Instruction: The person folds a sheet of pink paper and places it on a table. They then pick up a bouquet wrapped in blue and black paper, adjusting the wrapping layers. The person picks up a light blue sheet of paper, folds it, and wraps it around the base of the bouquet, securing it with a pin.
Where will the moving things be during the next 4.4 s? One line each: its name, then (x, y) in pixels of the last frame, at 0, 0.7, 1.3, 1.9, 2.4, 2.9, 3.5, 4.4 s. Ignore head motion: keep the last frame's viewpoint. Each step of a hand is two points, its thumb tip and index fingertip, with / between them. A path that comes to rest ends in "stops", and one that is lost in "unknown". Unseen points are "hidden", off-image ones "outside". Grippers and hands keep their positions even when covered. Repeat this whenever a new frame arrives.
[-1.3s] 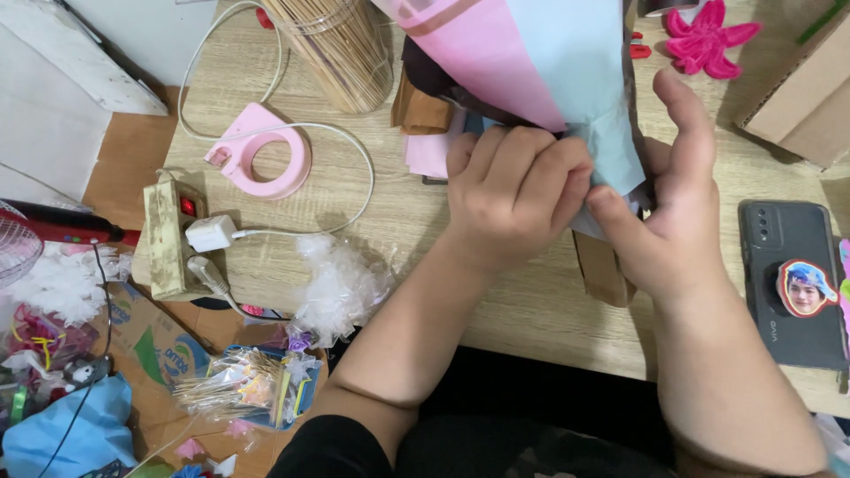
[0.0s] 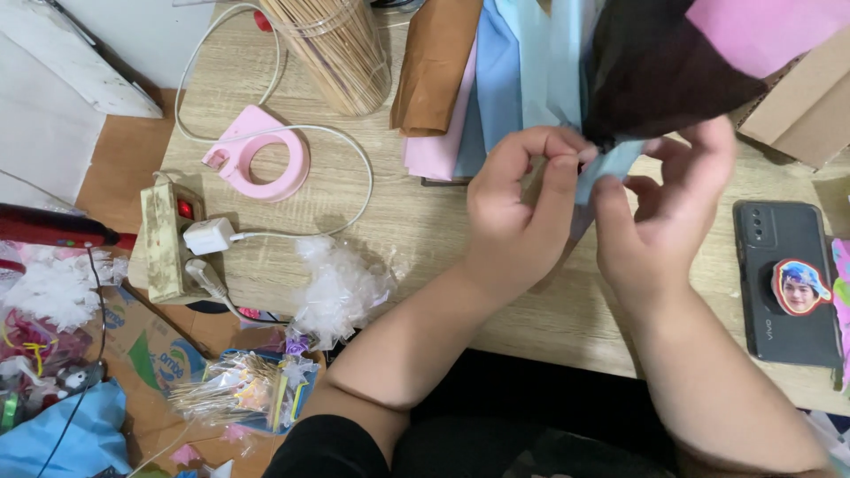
bouquet wrapped in blue, black and pink paper: (637, 82) (626, 91) (625, 94) (625, 100) (629, 102) (630, 100) (611, 92) (609, 93)
left hand: (563, 154)/(571, 160) (585, 160)/(594, 164) (567, 164)/(580, 173) (558, 161)/(567, 169) (550, 151)/(558, 161) (540, 154)/(549, 160) (540, 154)/(546, 164) (539, 145)/(545, 151)
right hand: (613, 181)/(683, 108) (625, 170)/(620, 169) (634, 173)/(631, 180) (642, 174)/(638, 185) (646, 172)/(639, 180) (668, 150)/(673, 161) (654, 160)/(636, 130) (620, 143)/(615, 141)

